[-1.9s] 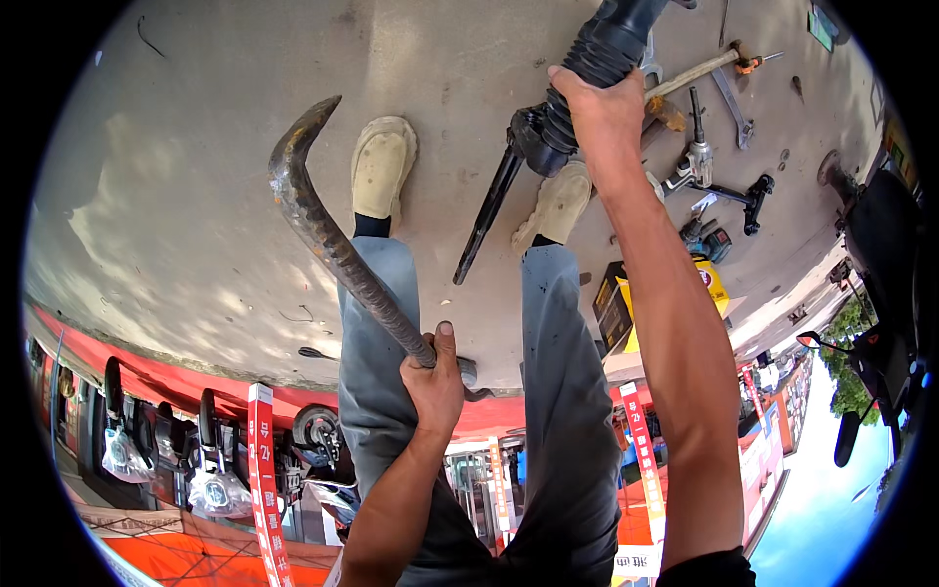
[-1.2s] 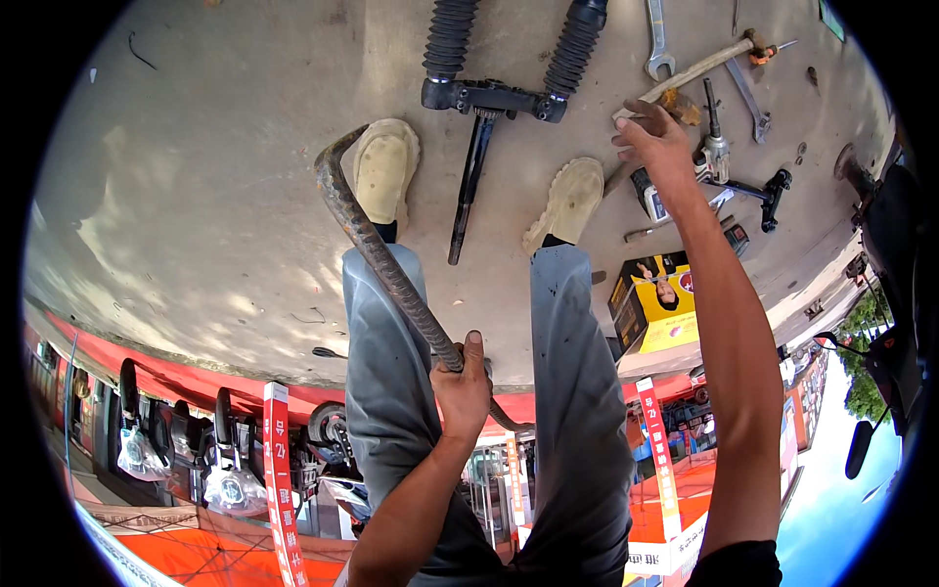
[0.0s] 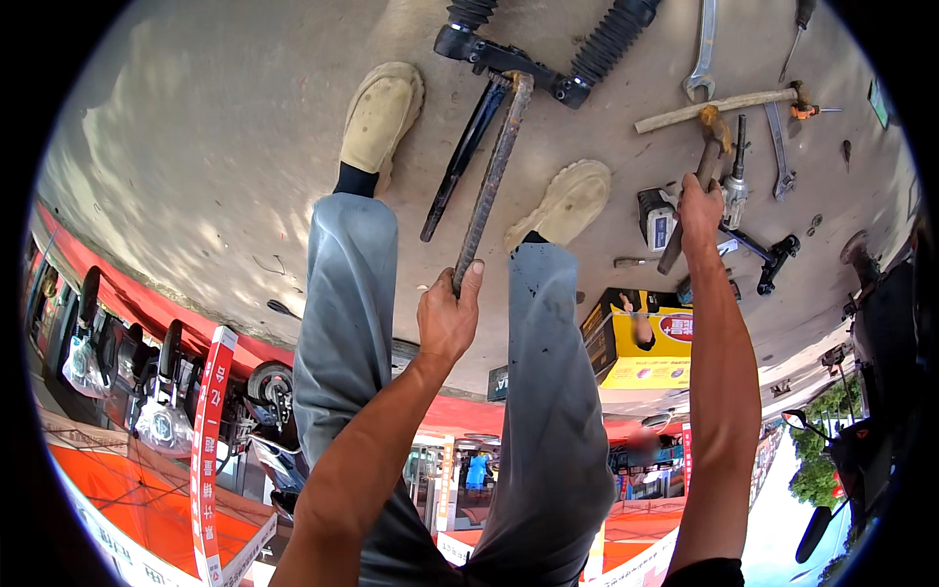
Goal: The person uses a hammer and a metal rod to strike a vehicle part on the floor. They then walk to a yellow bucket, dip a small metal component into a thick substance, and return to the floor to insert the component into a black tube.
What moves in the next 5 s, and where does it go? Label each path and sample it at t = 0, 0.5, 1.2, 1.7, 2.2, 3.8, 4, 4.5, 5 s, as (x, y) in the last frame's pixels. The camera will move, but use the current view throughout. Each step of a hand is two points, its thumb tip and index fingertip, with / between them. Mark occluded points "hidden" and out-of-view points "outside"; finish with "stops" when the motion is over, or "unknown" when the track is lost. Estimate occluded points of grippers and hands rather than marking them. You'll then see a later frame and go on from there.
hooked steel pry bar: (487, 194) (468, 192) (487, 205) (492, 207) (498, 207) (504, 213) (500, 214) (493, 215) (487, 207)
rusty short sledgehammer: (707, 161) (515, 225) (147, 118) (213, 79) (239, 84) (306, 66) (292, 77) (281, 101) (279, 115)
left hand: (480, 264)/(462, 293) (454, 252)/(433, 284) (468, 257)/(456, 282) (468, 264)/(450, 280) (477, 264)/(459, 279) (483, 271)/(465, 289) (479, 272)/(461, 289) (472, 267)/(454, 278) (462, 263)/(447, 270)
right hand: (686, 176)/(689, 180) (671, 201)/(661, 200) (576, 155)/(589, 179) (569, 172)/(582, 199) (564, 162)/(580, 189) (585, 186)/(602, 221) (580, 191)/(596, 224) (565, 200)/(585, 237) (557, 212)/(574, 251)

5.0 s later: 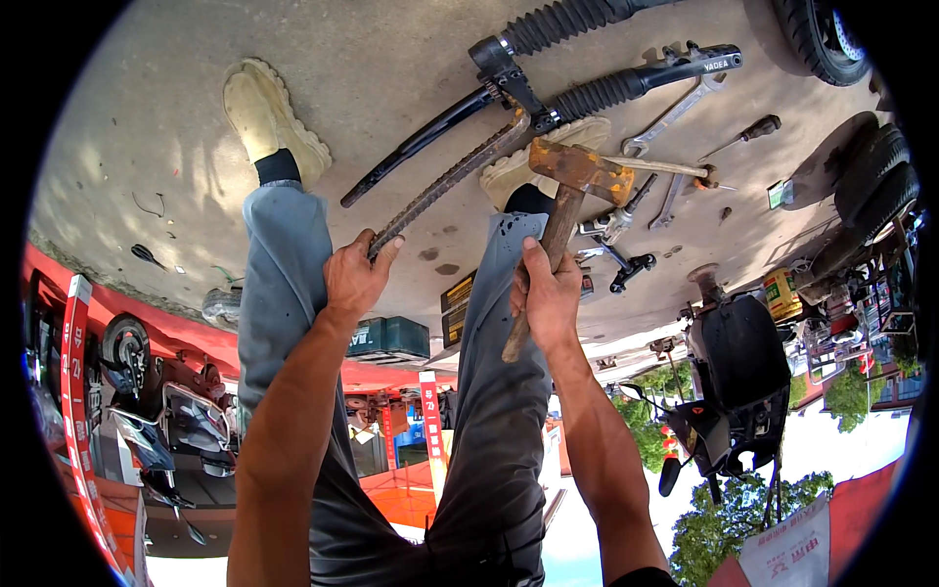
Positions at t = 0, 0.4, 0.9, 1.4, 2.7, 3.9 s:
rusty short sledgehammer: (566, 207) (560, 190) (559, 175) (592, 187) (574, 210) (538, 176)
right hand: (530, 237)/(532, 267) (521, 216)/(520, 240) (520, 200)/(525, 227) (553, 203)/(557, 233) (530, 237)/(532, 262) (497, 197)/(505, 225)

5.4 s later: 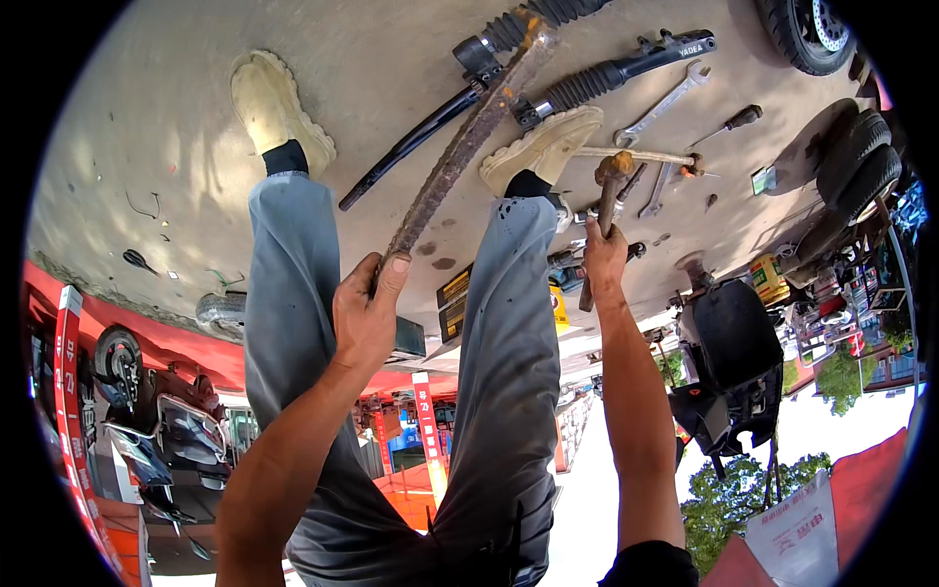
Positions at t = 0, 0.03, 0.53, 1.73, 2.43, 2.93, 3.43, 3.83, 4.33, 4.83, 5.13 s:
hooked steel pry bar: (437, 183) (426, 162) (268, 160) (379, 191) (434, 211) (397, 187) (373, 184) (375, 178) (413, 181) (404, 171) (400, 167)
black scooter front fork: (503, 87) (503, 87) (497, 83) (482, 85) stops
rusty short sledgehammer: (607, 203) (604, 206) hidden hidden (549, 197) (544, 203) (534, 199) (534, 197) (629, 193) (564, 107) (558, 97)
left hand: (402, 255)/(388, 287) (389, 251)/(383, 288) (269, 196)/(318, 251) (396, 255)/(384, 290) (414, 270)/(383, 299) (386, 255)/(365, 289) (360, 246)/(330, 285) (359, 239)/(325, 281) (380, 236)/(347, 292) (369, 217)/(342, 267) (362, 210)/(333, 258)
right hand: (589, 218)/(592, 230) (583, 221)/(589, 231) (558, 93)/(573, 83) (605, 171)/(611, 161) (534, 198)/(542, 209) (516, 207)/(523, 209) (504, 207)/(524, 215) (520, 208)/(535, 217) (614, 221)/(607, 238) (552, 141)/(561, 176) (540, 130)/(553, 171)

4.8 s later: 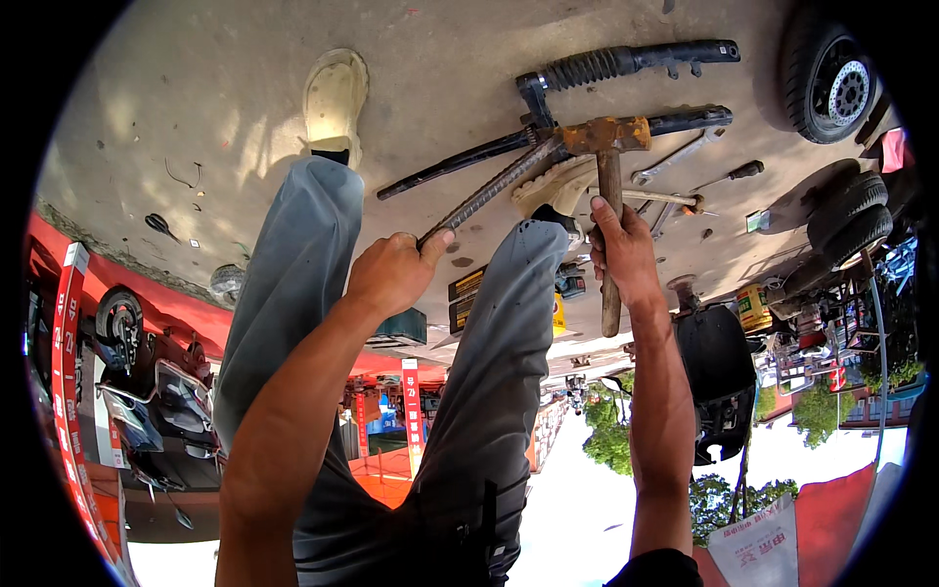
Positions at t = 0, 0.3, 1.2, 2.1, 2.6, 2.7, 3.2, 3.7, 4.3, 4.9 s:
hooked steel pry bar: (477, 200) (475, 196) (467, 207) (465, 215) (497, 253) (494, 253) (496, 237) (499, 233) (501, 235) (501, 223)
rusty short sledgehammer: (609, 173) (608, 168) (663, 165) (585, 180) (675, 249) (673, 215) (621, 221) (601, 214) (772, 249) (644, 233)
left hand: (449, 235)/(410, 268) (445, 229)/(403, 260) (438, 238)/(400, 270) (443, 243)/(408, 274) (469, 292)/(437, 320) (469, 292)/(438, 320) (472, 285)/(447, 312) (481, 287)/(459, 314) (484, 289)/(463, 315) (471, 283)/(451, 312)
right hand: (597, 200)/(596, 224) (590, 192)/(593, 221) (644, 179)/(641, 215) (612, 177)/(610, 209) (647, 253)/(645, 250) (646, 233)/(642, 230) (604, 229)/(603, 244) (586, 226)/(585, 242) (782, 225)/(755, 195) (634, 241)/(627, 257)

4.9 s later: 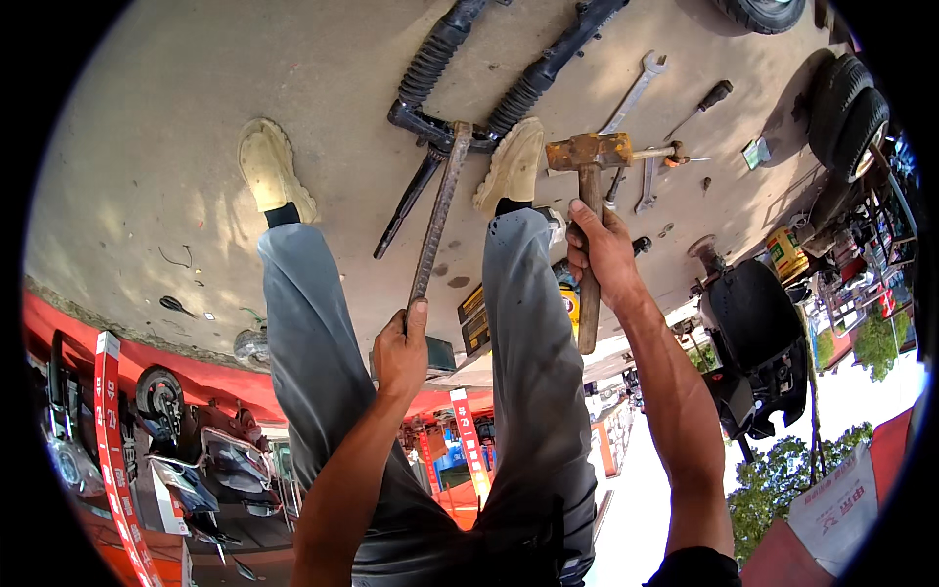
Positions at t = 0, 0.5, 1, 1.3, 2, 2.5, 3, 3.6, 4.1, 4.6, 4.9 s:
hooked steel pry bar: (434, 232) (377, 174) (408, 230) (396, 222) (351, 204) (272, 227) (275, 222) (261, 210) (328, 247) (356, 255) (369, 249)
black scooter front fork: (442, 132) (442, 132) (442, 132) (442, 132) (442, 132) (437, 133) (410, 168) (392, 117) stops
rusty short sledgehammer: (590, 186) (537, 217) (509, 194) (501, 190) (492, 217) (492, 217) (492, 217) (492, 217) (492, 217) (510, 213) (513, 202)
left hand: (417, 301)/(414, 335) (369, 209)/(371, 265) (397, 265)/(375, 302) (397, 262)/(380, 288) (347, 261)/(351, 290) (289, 268)/(323, 296) (286, 258)/(319, 289) (276, 261)/(310, 290) (344, 296)/(361, 323) (363, 292)/(369, 321) (368, 280)/(373, 314)
right hand: (572, 198)/(574, 219) (528, 244)/(533, 241) (496, 224)/(512, 207) (474, 230)/(496, 211) (484, 231)/(497, 212) (488, 99)/(508, 100) (440, 125)/(469, 113) (363, 69)/(389, 54) (488, 234)/(500, 226) (500, 232)/(505, 231) (502, 224)/(504, 232)

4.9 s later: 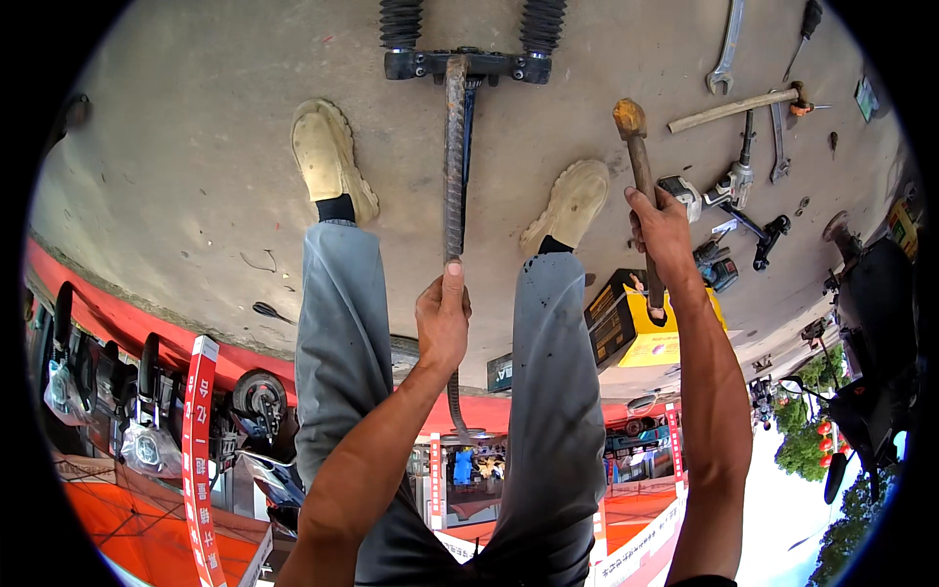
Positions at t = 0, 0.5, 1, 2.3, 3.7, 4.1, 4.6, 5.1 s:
hooked steel pry bar: (453, 220) (476, 192) (495, 185) (491, 205) (513, 203) (504, 205) (489, 203) (490, 204)
rusty short sledgehammer: (640, 161) (604, 118) outside (492, 71) (508, 32) (556, 54) (530, 82) outside
left hand: (451, 260)/(460, 305) (469, 260)/(480, 293) (489, 252)/(506, 289) (481, 259)/(495, 296) (499, 264)/(509, 293) (489, 264)/(497, 289) (475, 259)/(487, 287) (476, 262)/(490, 295)
right hand: (629, 190)/(632, 203) (589, 164)/(609, 187) (451, 44)/(549, 112) (505, 119)/(546, 147) (527, 105)/(560, 121) (569, 126)/(604, 142) (543, 152)/(579, 171) outside

